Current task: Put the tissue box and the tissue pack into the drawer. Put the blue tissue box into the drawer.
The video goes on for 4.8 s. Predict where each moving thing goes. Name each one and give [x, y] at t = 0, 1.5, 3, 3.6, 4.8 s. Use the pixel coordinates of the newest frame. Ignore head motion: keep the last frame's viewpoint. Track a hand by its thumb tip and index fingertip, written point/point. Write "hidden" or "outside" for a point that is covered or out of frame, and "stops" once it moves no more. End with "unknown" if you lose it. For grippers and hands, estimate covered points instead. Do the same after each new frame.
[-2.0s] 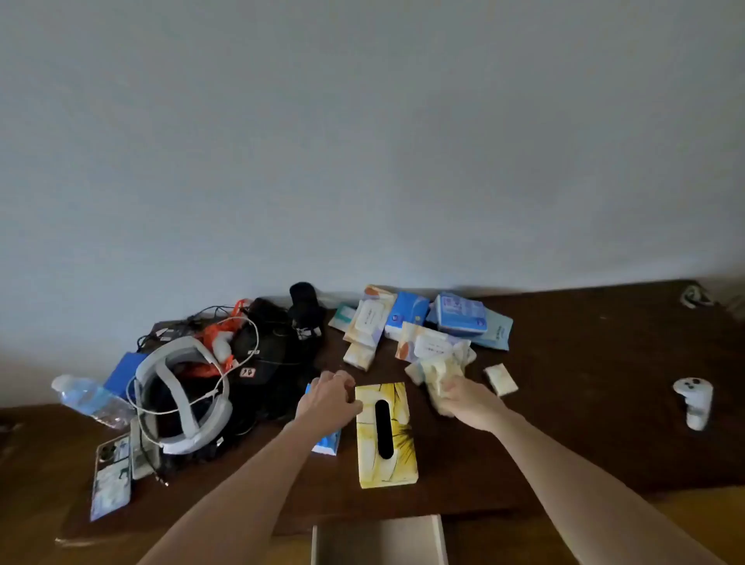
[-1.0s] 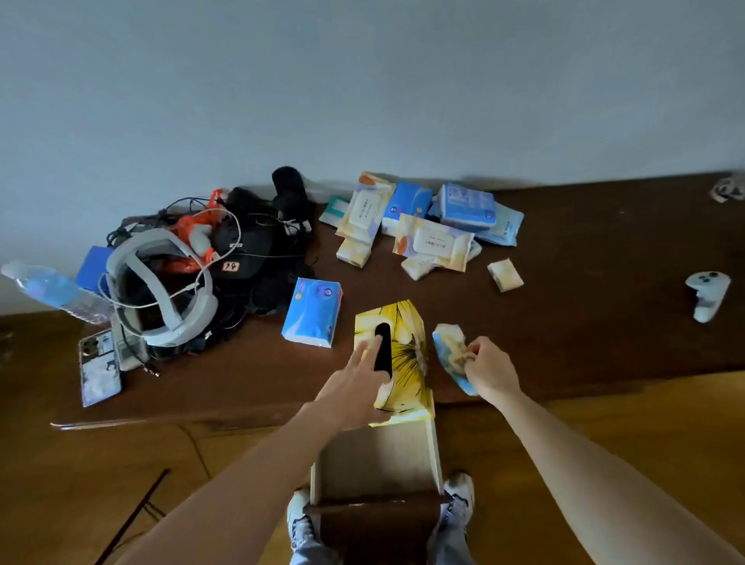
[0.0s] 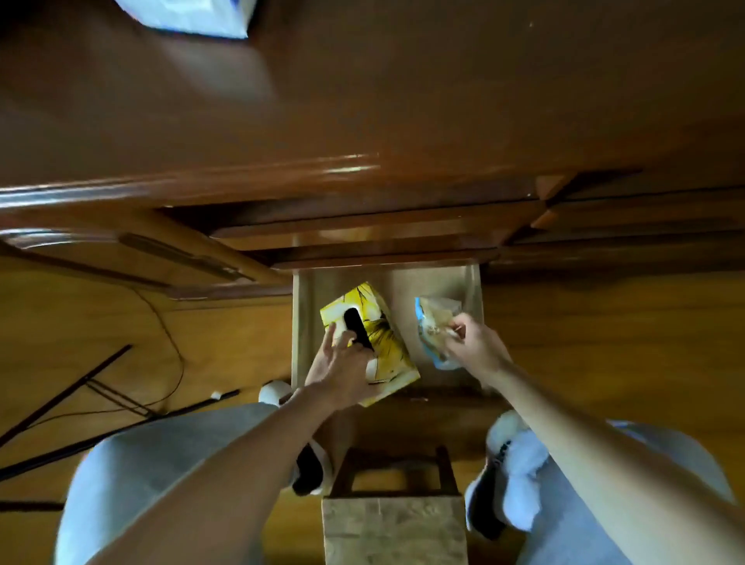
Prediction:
yellow floral tissue box: [369, 343] [345, 381] stops
cream and light blue soft tissue pack: [438, 331] [423, 342] [330, 323] [334, 344] [334, 344]
blue tissue pack: [189, 14] [189, 14] [189, 14] [189, 14] [376, 286]
left hand: [383, 387]/[373, 356] [368, 381]/[365, 364] [309, 354]/[291, 329] [269, 310]/[263, 285] [376, 360]/[353, 311]
right hand: [433, 334]/[447, 329] [437, 347]/[438, 326] [347, 329]/[352, 316] [367, 283]/[353, 281] [346, 260]/[412, 114]

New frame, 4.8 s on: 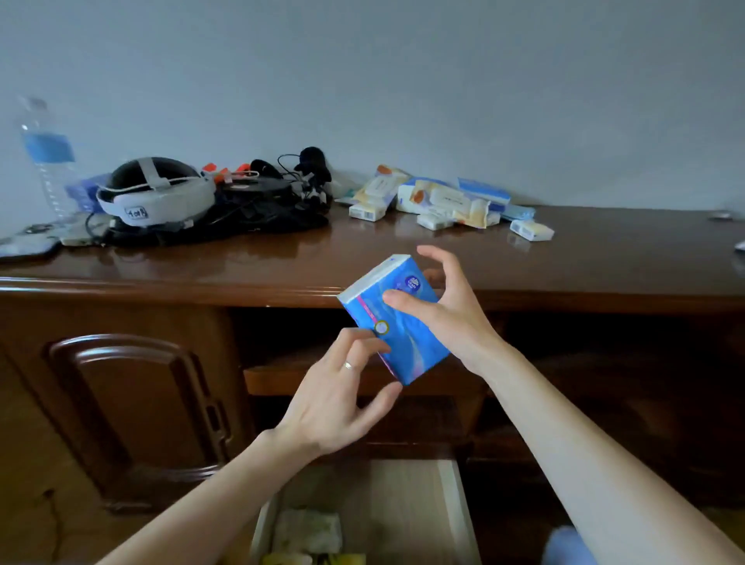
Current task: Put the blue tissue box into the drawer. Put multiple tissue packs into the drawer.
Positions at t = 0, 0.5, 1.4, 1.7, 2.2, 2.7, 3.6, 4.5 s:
blue tissue pack: [398, 318] [413, 552] outside stops
white and orange wipes pack: [380, 188] [380, 188] [380, 188] [380, 188] [380, 188] [380, 188] [378, 153] [365, 508]
white and orange wipes pack: [448, 203] [448, 203] [448, 203] [448, 203] [448, 203] [448, 203] [436, 183] [385, 437]
left hand: [393, 379]/[381, 342] outside/[313, 550] outside [356, 436]/[365, 429] [378, 254]/[376, 242] [385, 216]/[379, 200] [376, 162]/[362, 151] [383, 520]/[349, 456]
right hand: [387, 294]/[415, 252] [403, 526]/[420, 502] outside/[404, 540] [397, 429]/[388, 424] [447, 280]/[452, 278] [455, 223]/[462, 215] [461, 201]/[461, 197] [404, 477]/[396, 473]

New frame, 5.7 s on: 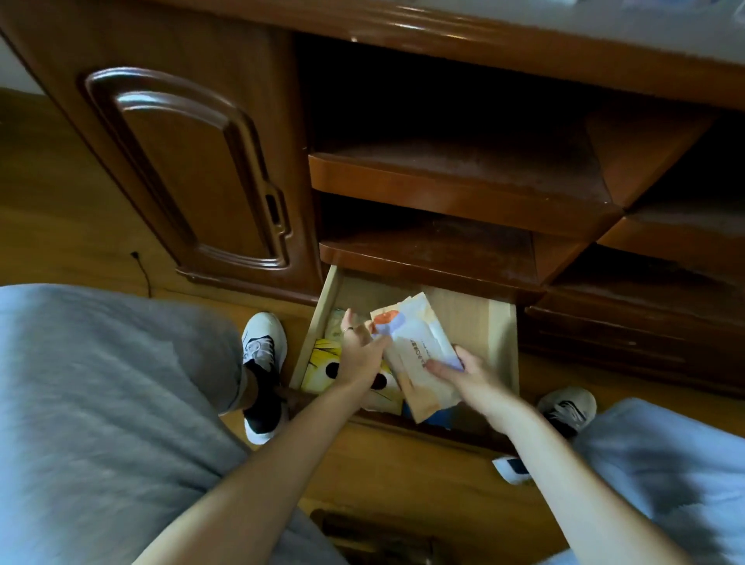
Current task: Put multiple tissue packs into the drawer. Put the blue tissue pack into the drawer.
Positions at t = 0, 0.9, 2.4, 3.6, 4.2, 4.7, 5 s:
white and orange wipes pack: [416, 353] [492, 372] [481, 382] [524, 384] stops
white and orange wipes pack: [410, 379] [483, 405] hidden hidden hidden hidden hidden
left hand: [390, 336]/[358, 312] [409, 370]/[410, 359] [398, 397]/[413, 368] [415, 335]/[427, 306] outside outside outside
right hand: [423, 357]/[427, 351] [492, 375]/[513, 377] [481, 403]/[459, 342] [490, 330]/[485, 291] [665, 8]/[656, 46] outside outside

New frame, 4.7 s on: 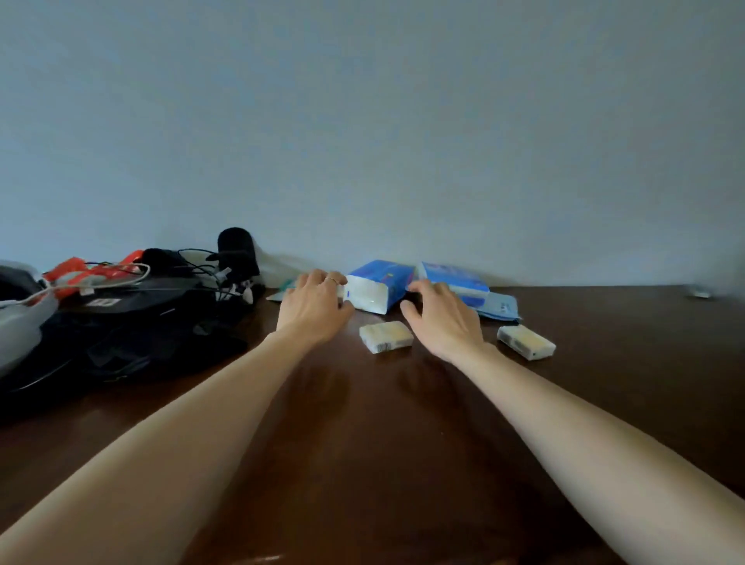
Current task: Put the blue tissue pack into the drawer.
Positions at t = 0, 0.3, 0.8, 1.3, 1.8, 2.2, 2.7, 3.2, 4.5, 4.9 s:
blue tissue pack: [378, 285] [372, 282] [376, 292] [358, 306] [354, 306] [350, 426] outside outside outside outside
flattened blue tissue pack: [456, 283] [456, 283] [456, 283] [445, 279] [422, 264] [436, 327] outside outside outside outside
left hand: [346, 301]/[339, 283] [337, 315]/[326, 296] [334, 313]/[315, 292] [382, 304]/[354, 286] [366, 310]/[353, 292] [365, 466]/[332, 401] outside outside outside outside
right hand: [404, 299]/[412, 288] [343, 286]/[375, 272] [395, 294]/[396, 293] [411, 287]/[427, 264] [430, 277]/[439, 273] [438, 384]/[459, 368] outside outside outside outside

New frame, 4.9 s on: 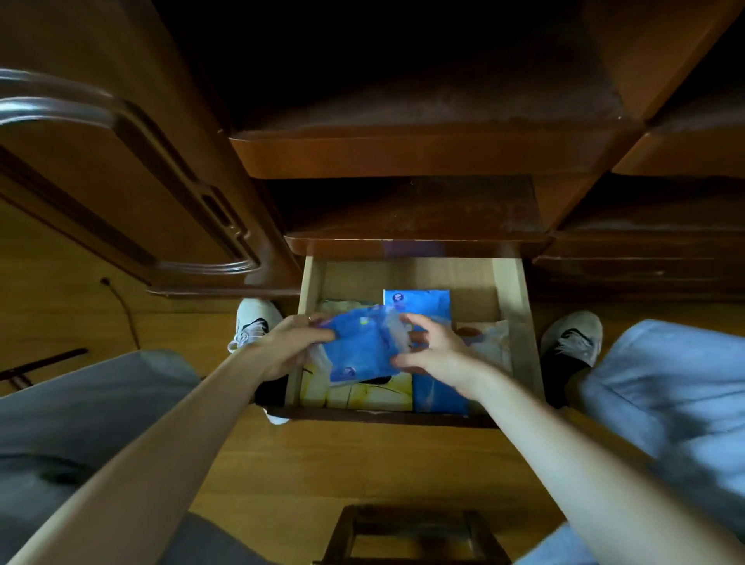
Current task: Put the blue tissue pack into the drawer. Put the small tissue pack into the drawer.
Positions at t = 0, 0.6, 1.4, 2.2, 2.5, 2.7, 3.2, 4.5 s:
flattened blue tissue pack: [361, 345] [346, 312] [350, 314] [346, 321] [347, 317] stops
left hand: [335, 341]/[344, 327] [316, 291]/[340, 283] [347, 331]/[358, 278] [375, 326]/[371, 298] [380, 323]/[373, 296] [379, 304]/[374, 277] [363, 21]/[379, 22] outside
right hand: [384, 361]/[392, 316] [412, 351]/[411, 338] [419, 342]/[414, 328] [399, 327]/[408, 290] [397, 328]/[411, 284] [404, 322]/[417, 275] outside outside

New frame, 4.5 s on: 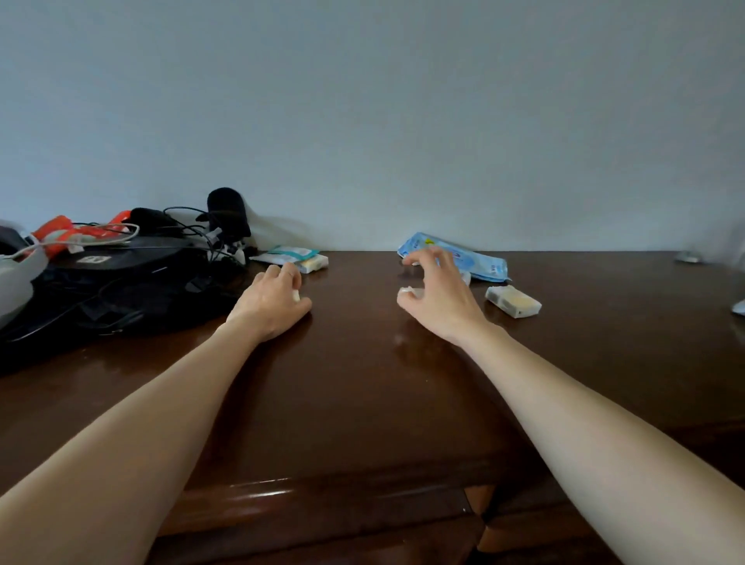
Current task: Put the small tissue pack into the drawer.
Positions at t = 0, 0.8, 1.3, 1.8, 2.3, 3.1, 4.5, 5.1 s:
small cream pocket tissue pack: [289, 295] [367, 348] outside outside outside outside outside outside
small cream pocket tissue pack: [412, 295] [440, 441] outside outside outside outside stops
small cream pocket tissue pack: [513, 301] [489, 306] [414, 520] outside outside outside outside hidden
left hand: [308, 301]/[298, 289] [386, 359]/[374, 320] outside outside outside outside outside outside
right hand: [402, 293]/[402, 268] [481, 321]/[496, 301] outside/[451, 546] outside outside outside outside outside

